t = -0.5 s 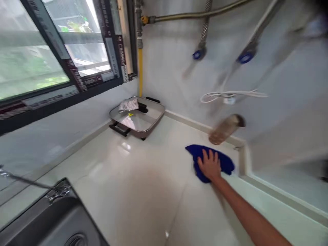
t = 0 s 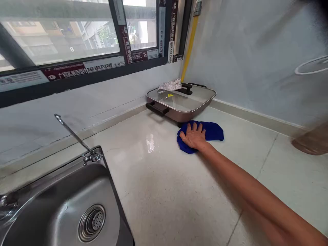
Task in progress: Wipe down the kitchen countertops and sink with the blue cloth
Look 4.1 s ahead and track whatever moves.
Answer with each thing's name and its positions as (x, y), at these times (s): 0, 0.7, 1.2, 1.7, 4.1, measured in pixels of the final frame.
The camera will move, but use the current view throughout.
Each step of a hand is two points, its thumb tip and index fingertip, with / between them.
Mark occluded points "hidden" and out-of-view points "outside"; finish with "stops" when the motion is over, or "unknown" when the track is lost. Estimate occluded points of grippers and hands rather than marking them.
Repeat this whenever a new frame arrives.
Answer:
blue cloth: (201, 135) (162, 182) (231, 215) outside hidden
right hand: (182, 132)/(189, 124) (149, 206)/(149, 180) unknown

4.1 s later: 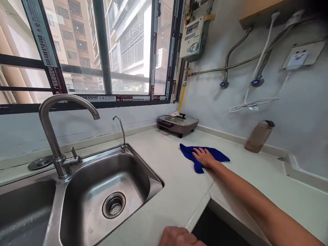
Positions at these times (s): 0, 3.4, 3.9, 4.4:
blue cloth: hidden (145, 142) (163, 139) (177, 154)

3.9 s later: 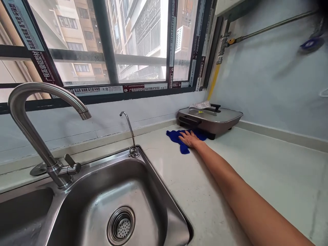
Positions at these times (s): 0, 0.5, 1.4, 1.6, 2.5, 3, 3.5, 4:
blue cloth: (185, 139) (208, 164) outside outside hidden hidden hidden outside
right hand: (179, 137)/(180, 133) (199, 163)/(200, 153) (288, 242)/(275, 212) outside/(227, 241) unknown

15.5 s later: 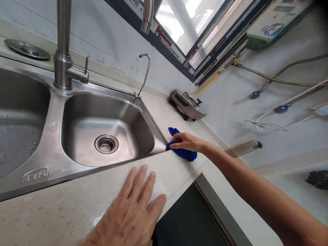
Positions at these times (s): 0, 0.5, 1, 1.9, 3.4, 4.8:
blue cloth: (182, 146) (185, 153) (185, 153) (187, 158) (197, 165) hidden
left hand: (155, 231)/(167, 202) (157, 237)/(162, 202) (156, 239)/(163, 204) (155, 238)/(162, 204) (154, 225)/(164, 202) (156, 230)/(162, 202)
right hand: (170, 147)/(172, 145) (168, 147)/(171, 150) (167, 145)/(167, 145) (171, 147)/(169, 147) (183, 146)/(178, 144) unknown

